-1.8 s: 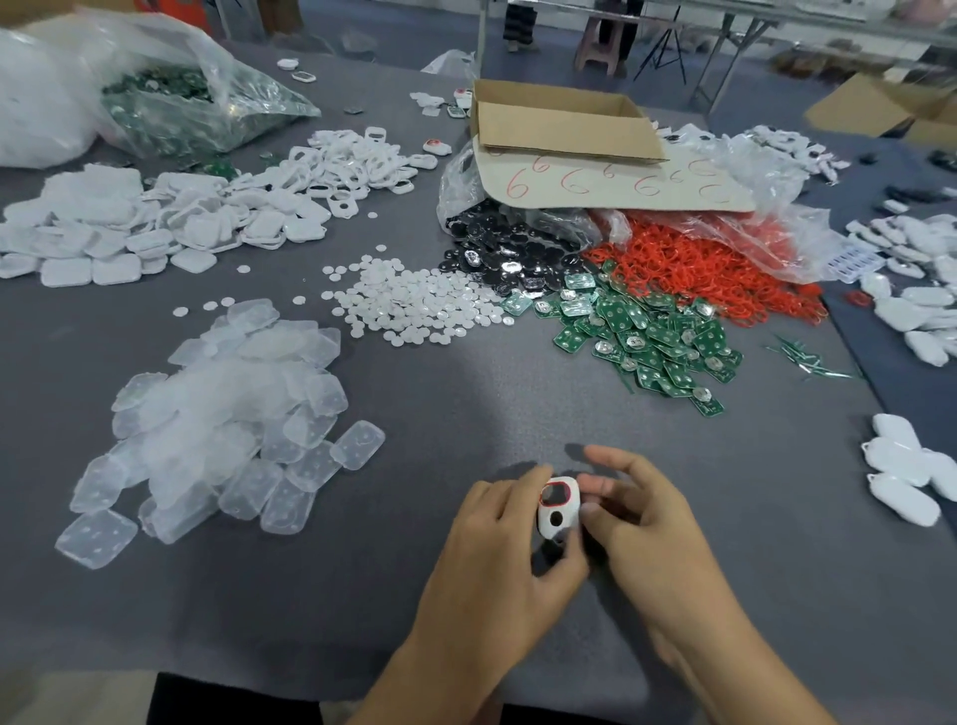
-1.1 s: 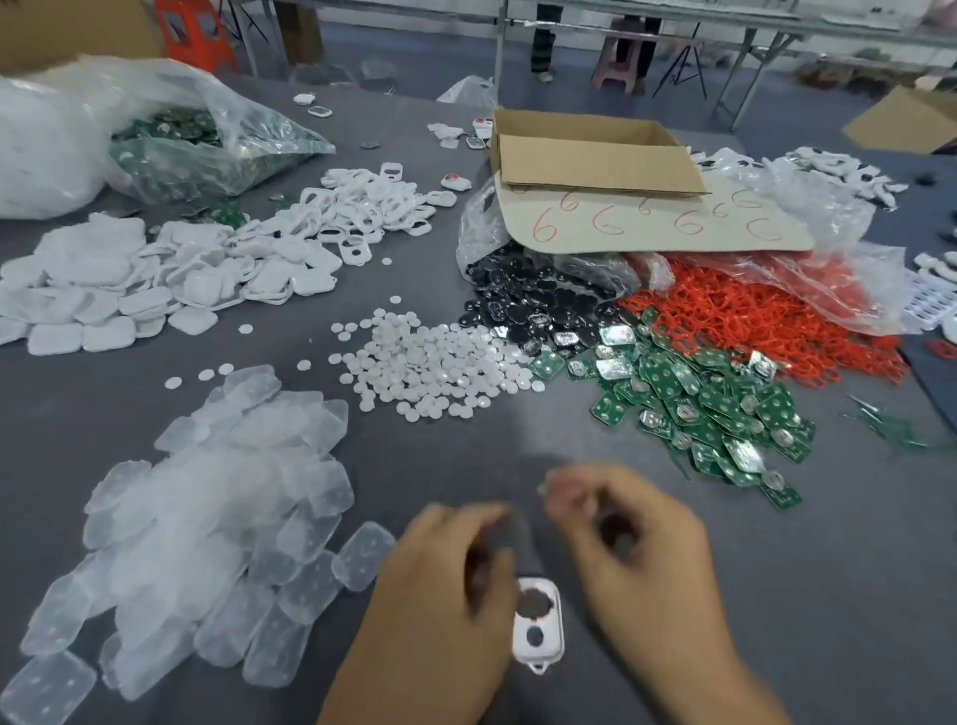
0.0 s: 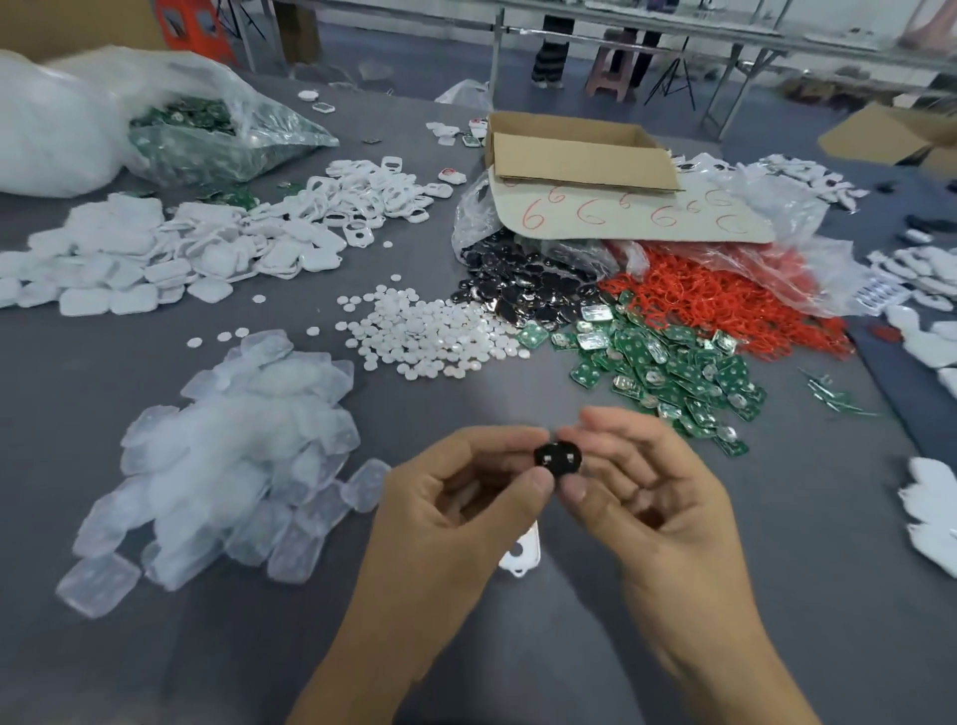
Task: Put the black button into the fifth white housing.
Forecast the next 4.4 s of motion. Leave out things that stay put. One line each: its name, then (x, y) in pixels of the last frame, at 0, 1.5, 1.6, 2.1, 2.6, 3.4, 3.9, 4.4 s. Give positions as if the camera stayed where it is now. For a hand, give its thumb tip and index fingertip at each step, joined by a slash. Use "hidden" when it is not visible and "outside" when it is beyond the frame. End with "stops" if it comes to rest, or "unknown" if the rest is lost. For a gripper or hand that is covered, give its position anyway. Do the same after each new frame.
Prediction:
black oval button: (558, 457) (507, 521) stops
small white round button: hidden hidden hidden hidden hidden (514, 466) (526, 526) (521, 538)
left hand: (545, 479)/(548, 438) (543, 575)/(500, 494) (542, 573)/(505, 500) (540, 571)/(517, 502) (460, 434)/(463, 400) (509, 470)/(497, 445) (521, 538)/(515, 508) (531, 573)/(497, 465)
right hand: (567, 491)/(584, 419) (527, 531)/(513, 531) (517, 540)/(519, 515) (511, 522)/(497, 512) (479, 395)/(459, 379) (522, 473)/(514, 451) (538, 525)/(533, 530) (533, 538)/(526, 537)

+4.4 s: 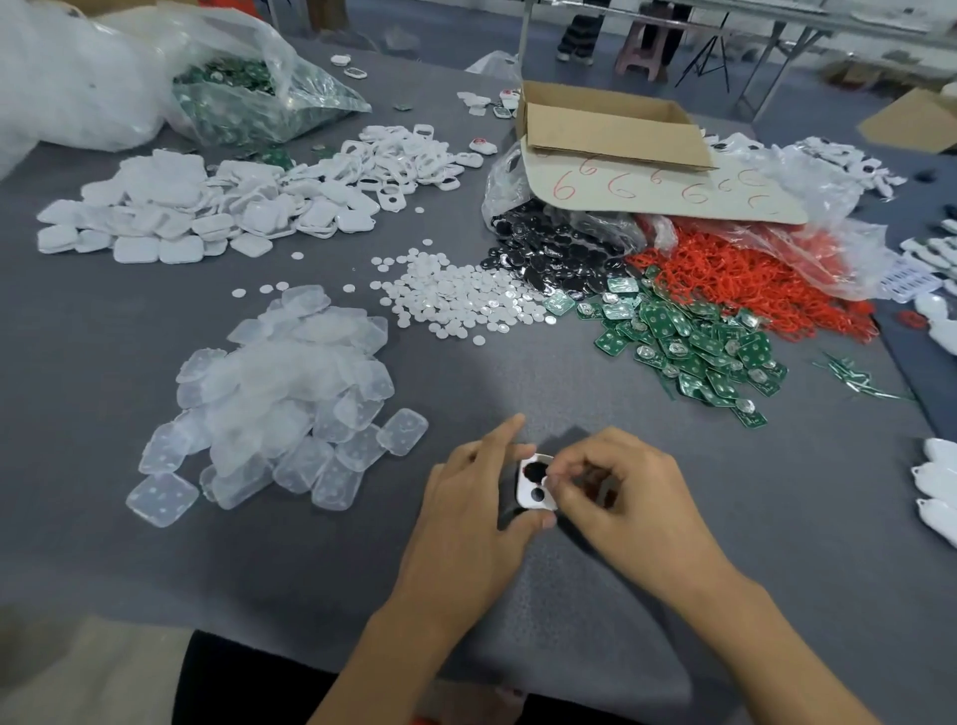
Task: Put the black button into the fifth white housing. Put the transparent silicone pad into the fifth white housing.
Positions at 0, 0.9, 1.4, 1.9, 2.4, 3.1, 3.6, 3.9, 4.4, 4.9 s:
transparent silicone pad: (402, 432) (402, 432) (402, 432) (402, 432) (403, 421) (536, 478) (555, 473) (538, 483) stops
left hand: (554, 518)/(527, 416) (553, 523)/(530, 439) (560, 518)/(528, 440) (566, 522)/(535, 437) (406, 432)/(386, 401) (522, 472)/(497, 423) (568, 541)/(521, 411) (556, 520)/(515, 409) (553, 520)/(521, 418) (552, 525)/(525, 427)
right hand: (558, 485)/(553, 482) (534, 495)/(541, 490) (543, 493)/(543, 485) (557, 476)/(557, 470) (414, 412)/(421, 409) (559, 496)/(566, 459) (570, 456)/(561, 463) (548, 467)/(542, 469) (542, 496)/(534, 481) (553, 483)/(544, 457)

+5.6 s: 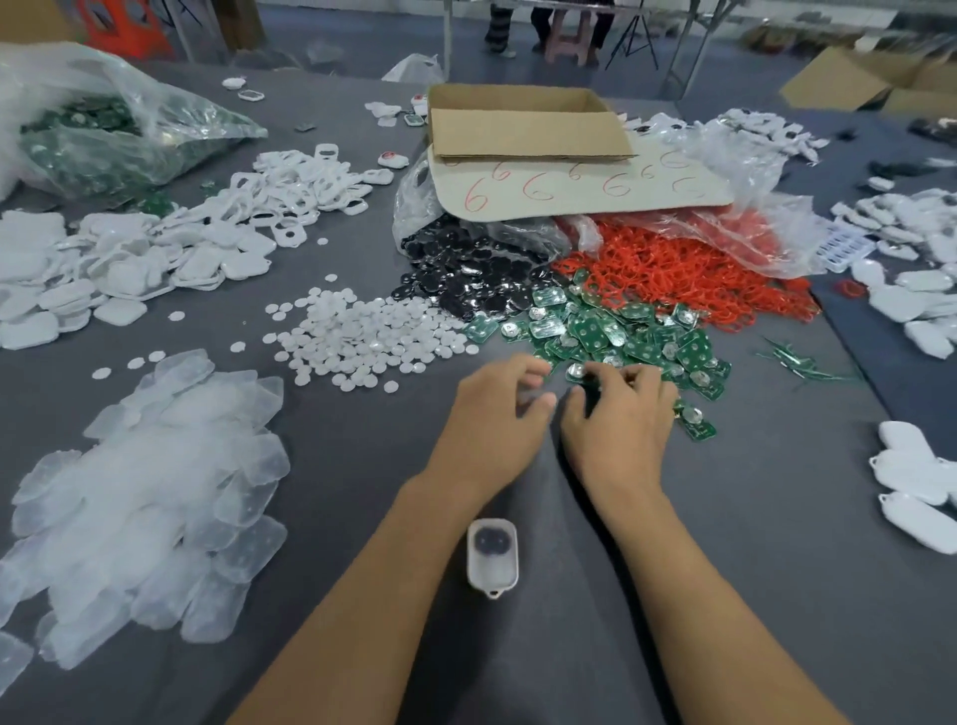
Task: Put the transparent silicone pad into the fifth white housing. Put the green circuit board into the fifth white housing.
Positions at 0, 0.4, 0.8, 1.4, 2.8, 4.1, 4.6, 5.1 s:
green circuit board: hidden hidden (516, 462) (498, 533) (565, 564) (490, 553) stops
left hand: (547, 397)/(548, 368) (559, 372)/(566, 346) (493, 452)/(495, 399) (484, 540)/(473, 494) (507, 608)/(471, 480) (510, 608)/(469, 485) (508, 603)/(470, 490) (505, 605)/(471, 493)
right hand: (579, 389)/(591, 366) (581, 383)/(570, 374) (523, 477)/(524, 430) (505, 528)/(495, 509) (580, 562)/(569, 557) (495, 578)/(485, 538) (497, 569)/(489, 551) (511, 589)/(493, 557)

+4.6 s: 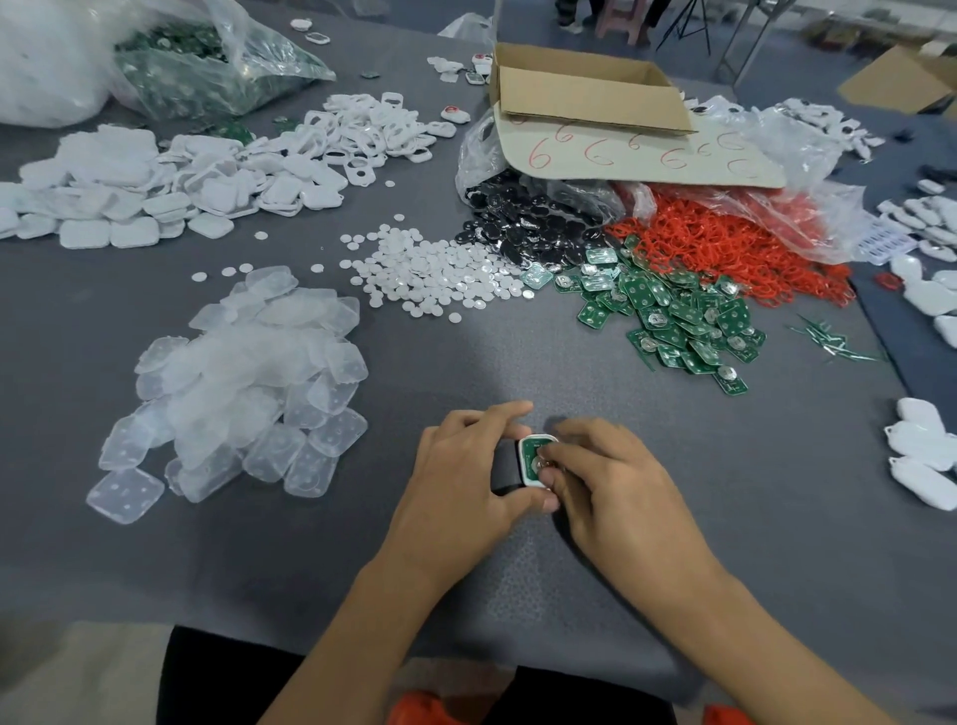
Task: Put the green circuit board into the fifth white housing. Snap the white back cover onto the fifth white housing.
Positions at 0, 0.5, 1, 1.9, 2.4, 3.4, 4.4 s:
white back cover: hidden hidden hidden hidden hidden (399, 333) (569, 528)
left hand: (557, 499)/(529, 405) (556, 498)/(531, 407) (560, 502)/(529, 408) (555, 470)/(532, 391) (231, 252)/(234, 229) (376, 351)/(375, 311) (554, 520)/(561, 478)
right hand: (549, 472)/(542, 458) (558, 491)/(545, 463) (548, 474)/(543, 460) (559, 441)/(547, 396) (263, 263)/(264, 263) (415, 325)/(399, 302) (562, 564)/(572, 499)

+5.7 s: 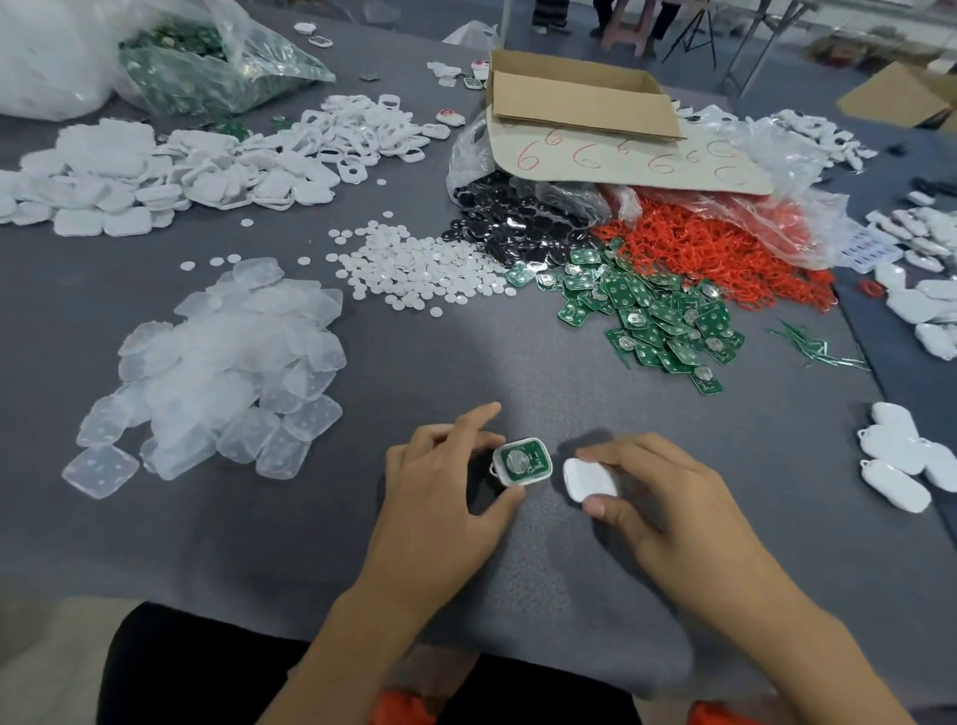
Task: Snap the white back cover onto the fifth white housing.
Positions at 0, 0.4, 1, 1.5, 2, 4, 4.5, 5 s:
white back cover: (591, 481) (521, 461) (510, 459) (519, 468) (526, 461) hidden hidden hidden
left hand: (521, 489)/(498, 405) (529, 482)/(494, 398) (515, 462)/(494, 410) (507, 462)/(516, 451) (508, 469)/(513, 440) (677, 363)/(706, 355) (334, 159)/(334, 156) (384, 187)/(369, 160)
right hand: (588, 503)/(579, 463) (517, 486)/(509, 448) (513, 485)/(513, 456) (541, 493)/(515, 446) (531, 485)/(529, 439) (689, 370)/(695, 351) (366, 186)/(366, 172) (380, 188)/(394, 167)

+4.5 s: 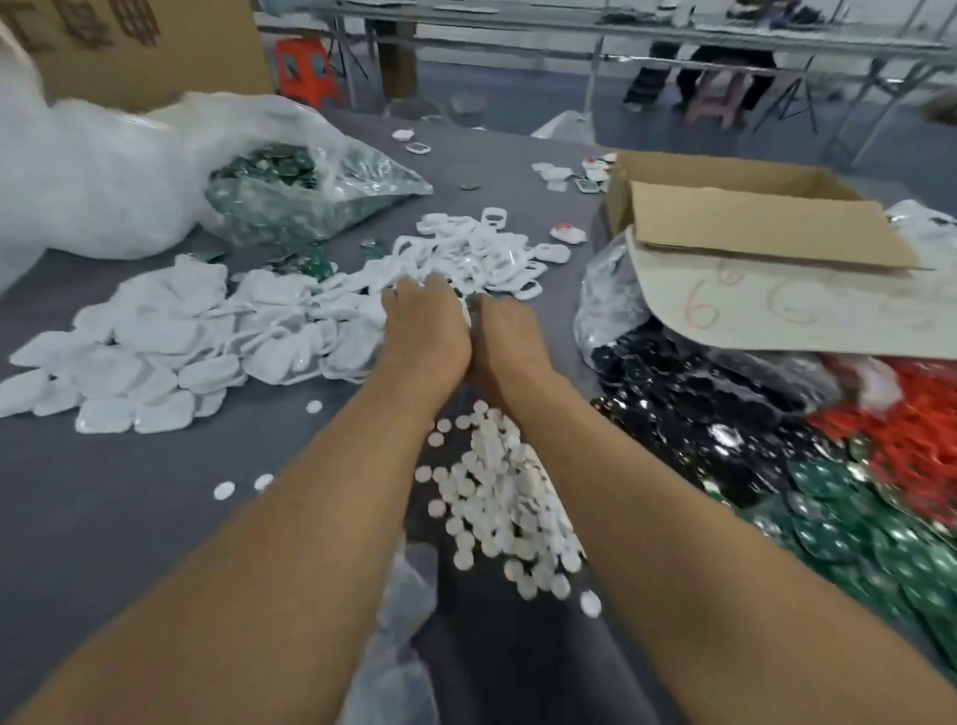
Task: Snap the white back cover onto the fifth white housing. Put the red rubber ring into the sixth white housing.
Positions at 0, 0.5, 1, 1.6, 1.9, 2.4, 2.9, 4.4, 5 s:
white plastic housing: hidden (522, 389) outside outside outside outside outside outside outside
left hand: (433, 312)/(432, 304) (519, 408)/(502, 374) outside outside outside (913, 545)/(933, 527) outside outside outside
right hand: (470, 341)/(470, 319) (515, 414)/(540, 382) outside outside outside (952, 503)/(937, 504) outside outside outside

